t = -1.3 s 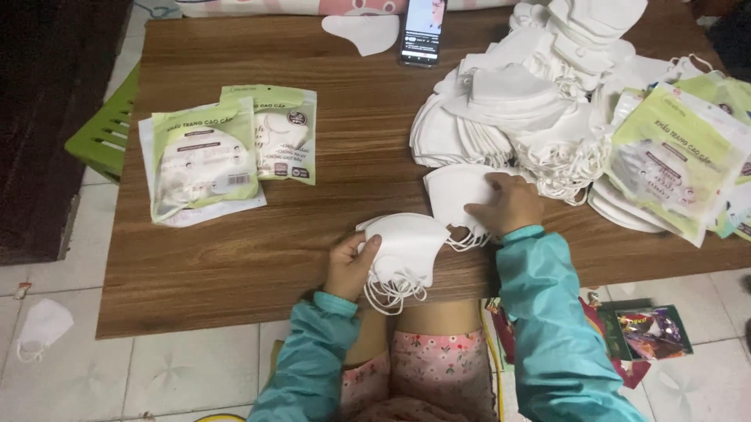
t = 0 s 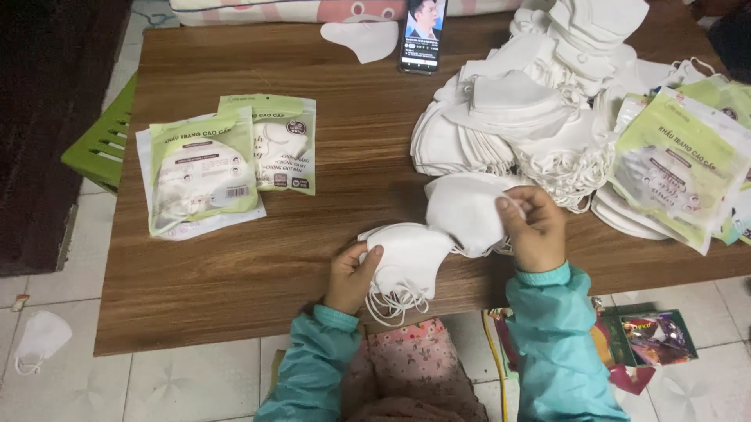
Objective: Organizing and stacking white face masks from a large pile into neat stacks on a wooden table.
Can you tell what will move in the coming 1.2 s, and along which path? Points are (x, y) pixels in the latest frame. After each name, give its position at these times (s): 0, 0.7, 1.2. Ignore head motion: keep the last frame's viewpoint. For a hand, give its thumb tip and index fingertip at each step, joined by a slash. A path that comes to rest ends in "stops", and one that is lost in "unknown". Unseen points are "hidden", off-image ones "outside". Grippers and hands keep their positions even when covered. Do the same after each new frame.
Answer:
single white folded face mask: (471, 211) (407, 256) (409, 249)
left hand: (377, 248)/(382, 245) (382, 249)/(383, 241) (381, 246)/(381, 226)
right hand: (503, 201)/(509, 195) (422, 244)/(425, 233) (467, 206)/(499, 171)

